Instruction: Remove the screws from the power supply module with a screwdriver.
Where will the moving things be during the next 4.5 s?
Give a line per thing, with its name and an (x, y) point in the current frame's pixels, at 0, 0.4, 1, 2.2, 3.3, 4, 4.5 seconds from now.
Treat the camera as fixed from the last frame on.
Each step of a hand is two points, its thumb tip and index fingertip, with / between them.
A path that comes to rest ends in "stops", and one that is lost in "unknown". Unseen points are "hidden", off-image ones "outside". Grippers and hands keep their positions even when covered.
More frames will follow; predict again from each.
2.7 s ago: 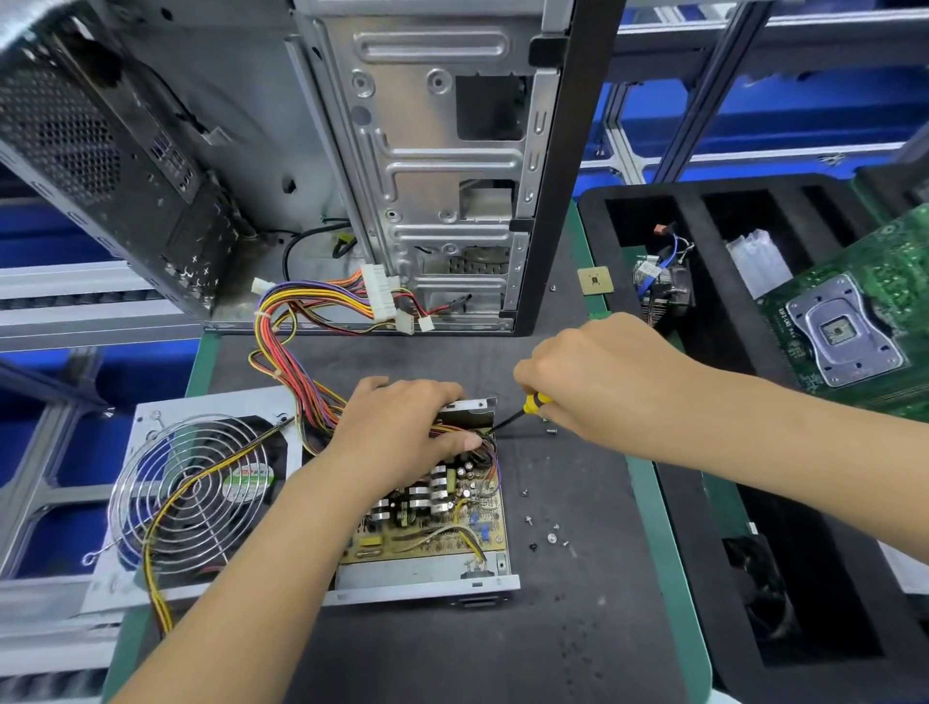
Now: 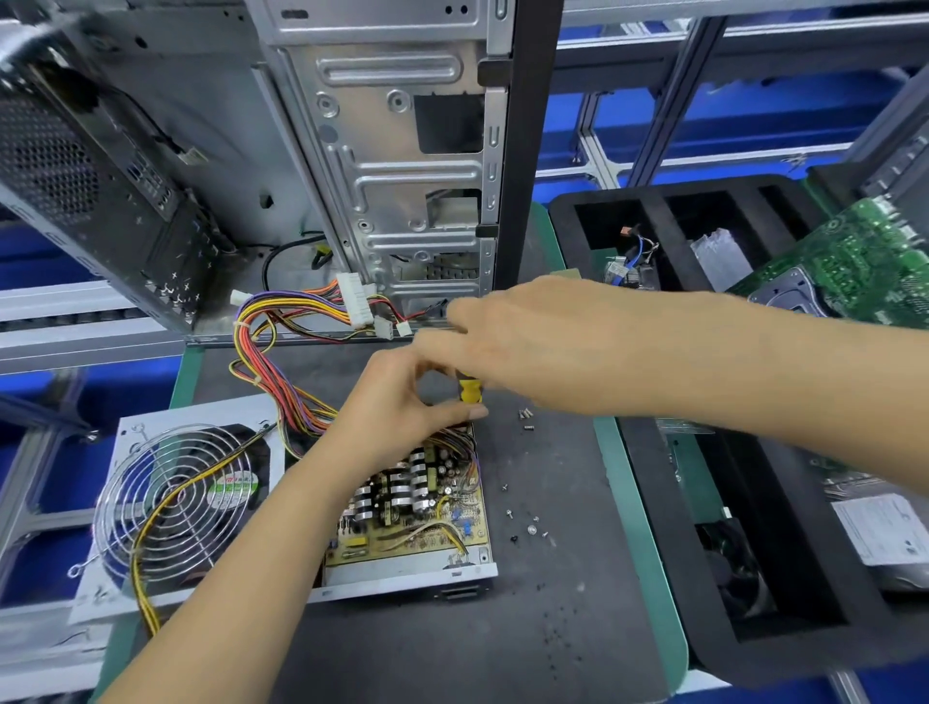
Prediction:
yellow-handled screwdriver: hidden (473, 396) (497, 411) (388, 413) (484, 324) (559, 512) (548, 517)
power supply base with circuit board and wires: (406, 501) (407, 502) (396, 498) (374, 521) (412, 521) (420, 521) (421, 519)
left hand: (488, 407)/(478, 376) (477, 411)/(489, 390) (402, 427)/(378, 400) (308, 363)/(327, 360) (359, 440)/(393, 429) (364, 438)/(391, 422) (368, 434)/(395, 421)

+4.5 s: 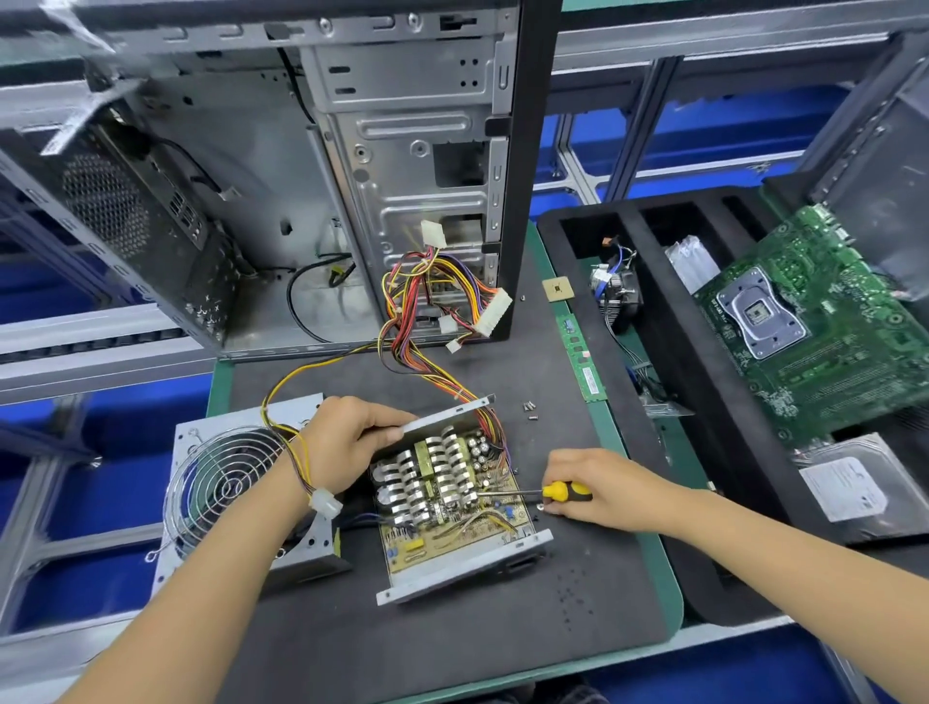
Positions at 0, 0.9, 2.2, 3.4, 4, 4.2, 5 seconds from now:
yellow-handled screwdriver: (555, 492) (496, 406) (389, 348) (430, 364) (428, 349) (427, 345) (408, 431)
power supply base with circuit board and wires: (447, 496) (480, 493) (457, 494) (457, 494) (457, 494) (457, 494) (449, 495)
small screw: (540, 507) hidden (321, 365) (299, 362) (299, 358) (296, 356) hidden
left hand: (395, 427)/(417, 415) (433, 410)/(443, 399) (352, 373)/(372, 367) (314, 365)/(323, 360) (325, 360)/(338, 354) (324, 365)/(340, 356) (372, 414)/(399, 408)
right hand: (546, 508)/(553, 501) (485, 418)/(480, 415) (348, 368)/(345, 364) (431, 388)/(418, 359) (420, 334)/(446, 374) (422, 332)/(438, 365) (399, 432)/(409, 417)

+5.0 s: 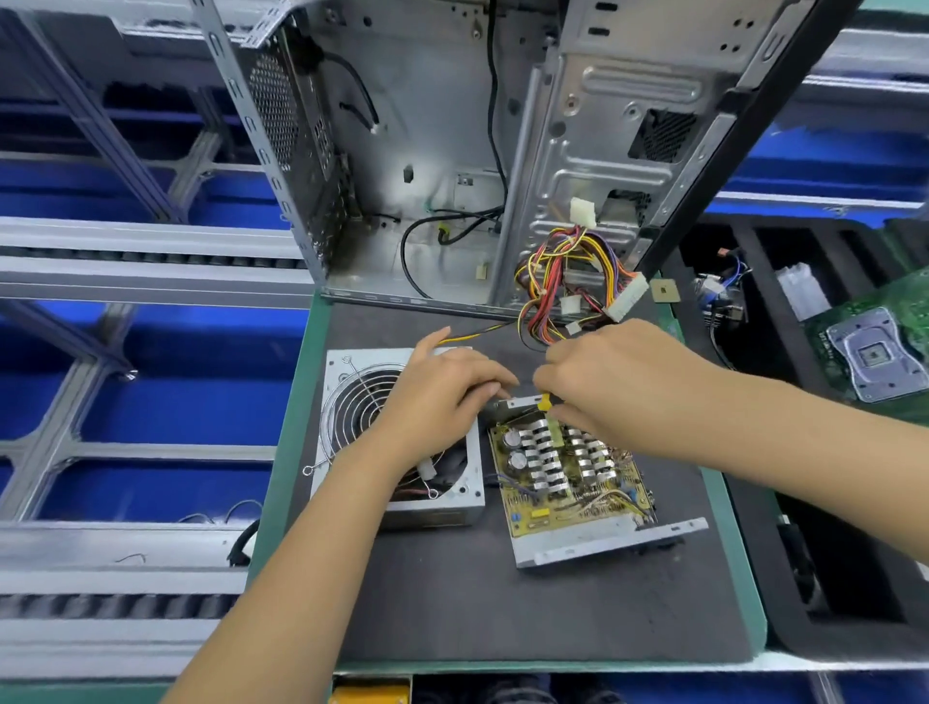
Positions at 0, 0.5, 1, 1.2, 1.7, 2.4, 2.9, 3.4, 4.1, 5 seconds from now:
yellow-handled screwdriver: (546, 404) (527, 410) (527, 412) (526, 412) (521, 413) (517, 412) (519, 414) (518, 408) (515, 401) (529, 401)
left hand: (491, 380)/(518, 380) (485, 382)/(509, 381) (484, 381)/(505, 381) (482, 380)/(502, 383) (479, 391)/(487, 390) (479, 392)/(500, 394) (484, 396)/(509, 396) (518, 408)/(529, 340) (514, 420)/(527, 350) (544, 420)/(549, 395)
right hand: (539, 403)/(546, 390) (536, 402)/(522, 388) (530, 404)/(521, 388) (532, 399)/(527, 391) (542, 385)/(490, 359) (544, 383)/(520, 376) (535, 399)/(521, 381) (490, 392)/(504, 355) (553, 385)/(495, 358) (525, 389)/(519, 355)

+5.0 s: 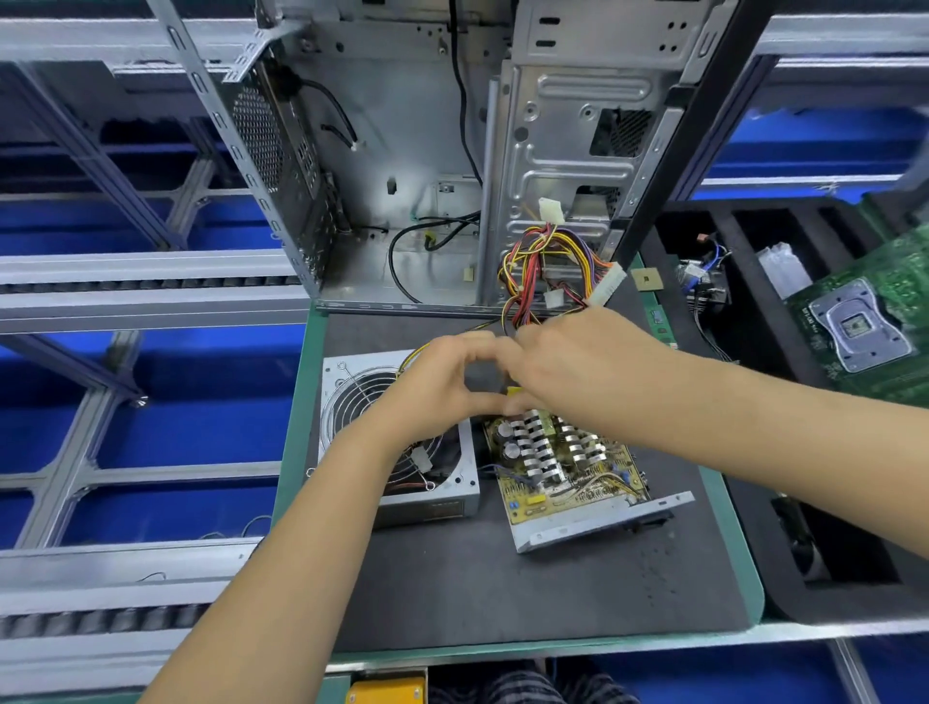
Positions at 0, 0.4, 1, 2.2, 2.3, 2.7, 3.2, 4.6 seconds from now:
yellow-handled screwdriver: (514, 389) (522, 380) hidden (526, 403) (557, 389) (651, 345) (617, 348) (618, 381)
power supply base with circuit board and wires: (570, 464) (573, 469) (573, 468) (577, 470) (572, 464) (567, 465) (550, 489) (529, 468)
left hand: (529, 407)/(531, 382) (534, 425)/(530, 392) (526, 415)/(523, 390) (518, 420)/(520, 368) (518, 414)/(511, 376) (488, 398)/(490, 398) (475, 418)/(501, 423) (517, 413)/(513, 393)
right hand: (509, 379)/(501, 347) (480, 390)/(533, 359) (486, 386)/(517, 350) (519, 382)/(527, 367) (564, 367)/(584, 360) (690, 338)/(685, 339) (646, 371)/(635, 355) (605, 396)/(604, 386)

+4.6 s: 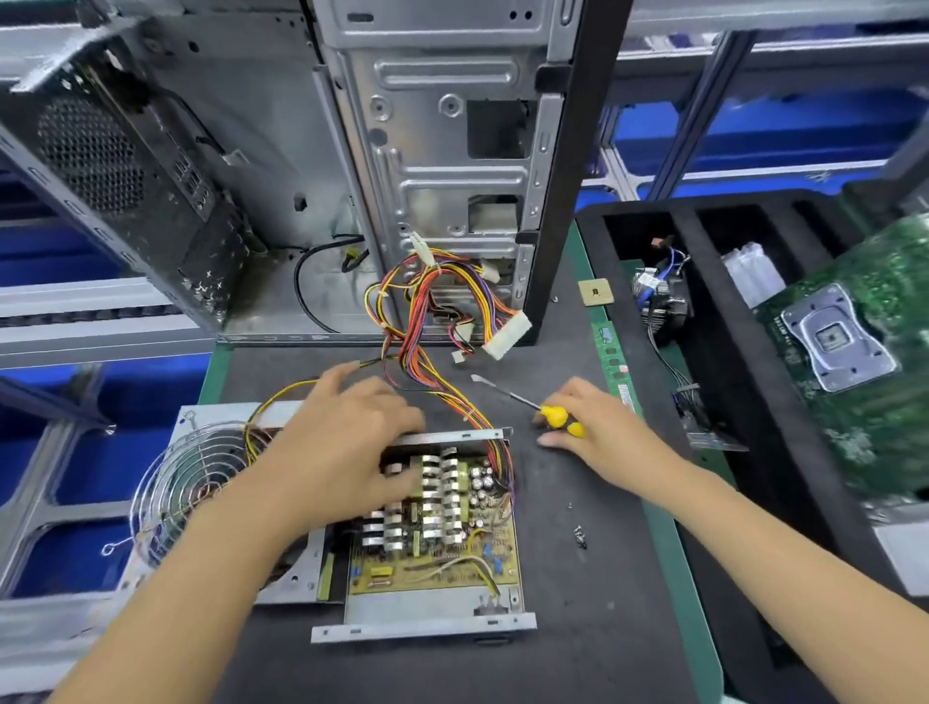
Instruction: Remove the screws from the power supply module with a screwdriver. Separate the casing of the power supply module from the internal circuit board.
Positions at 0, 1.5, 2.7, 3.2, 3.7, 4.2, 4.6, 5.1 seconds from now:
yellow-handled screwdriver: (553, 415) (592, 470) (580, 492) (586, 479) (591, 479) (590, 487) (634, 465) (541, 479)
power supply base with circuit board and wires: (431, 534) (423, 519) (417, 523) (420, 522) (407, 546) (410, 503) (412, 497) (417, 513)
left hand: (418, 467)/(418, 441) (422, 419)/(405, 441) (471, 634)/(461, 610) (464, 622)/(454, 602) (440, 554)/(466, 529) (449, 498)/(458, 481) (461, 477)/(466, 481) (462, 475)/(466, 484)
right hand: (537, 434)/(538, 421) (585, 494)/(591, 498) (559, 514)/(569, 507) (576, 499)/(582, 507) (572, 498)/(578, 503) (569, 510)/(588, 511) (591, 466)/(595, 491) (494, 510)/(506, 497)

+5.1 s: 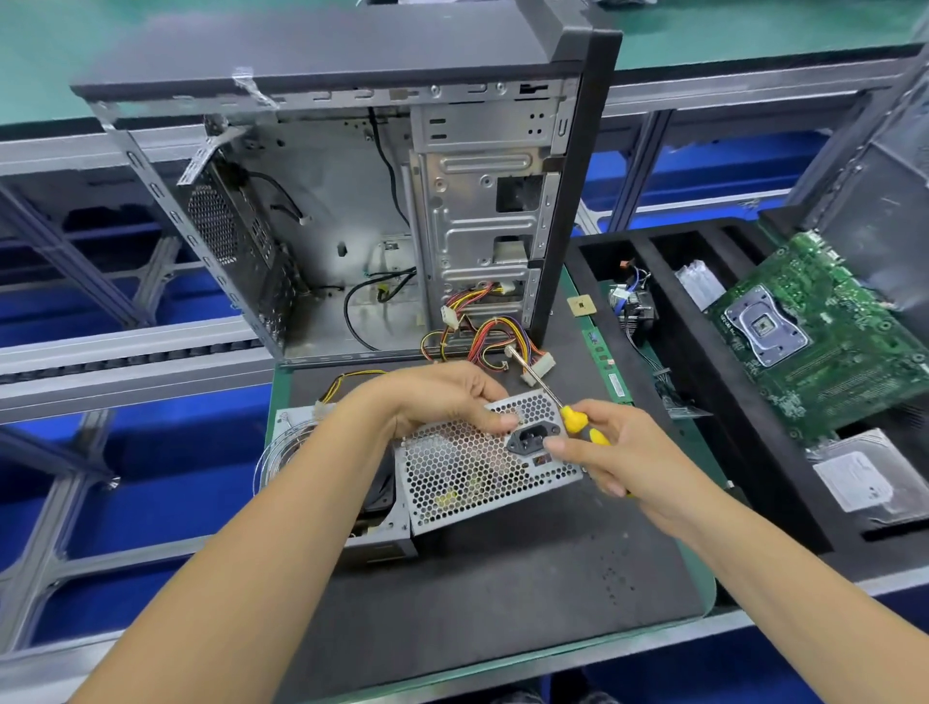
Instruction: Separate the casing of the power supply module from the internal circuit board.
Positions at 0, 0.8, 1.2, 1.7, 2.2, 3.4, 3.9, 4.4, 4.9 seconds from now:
yellow-handled screwdriver: (572, 418) (570, 412) (571, 413) (576, 415) (576, 412) (601, 401) (632, 447) (603, 457) (635, 416)
left hand: (515, 427)/(514, 438) (509, 453)/(518, 429) (545, 431)/(535, 427) (549, 437)/(545, 429) (545, 438)/(544, 429) (542, 433)/(540, 425) (544, 433)/(533, 429) stops
right hand: (544, 441)/(549, 435) (547, 424)/(540, 426) (548, 427)/(541, 431) (553, 434)/(543, 430) (553, 431)/(543, 432) (581, 415)/(578, 420) (605, 470)/(611, 468) (588, 472)/(593, 472) (614, 424)/(613, 434)

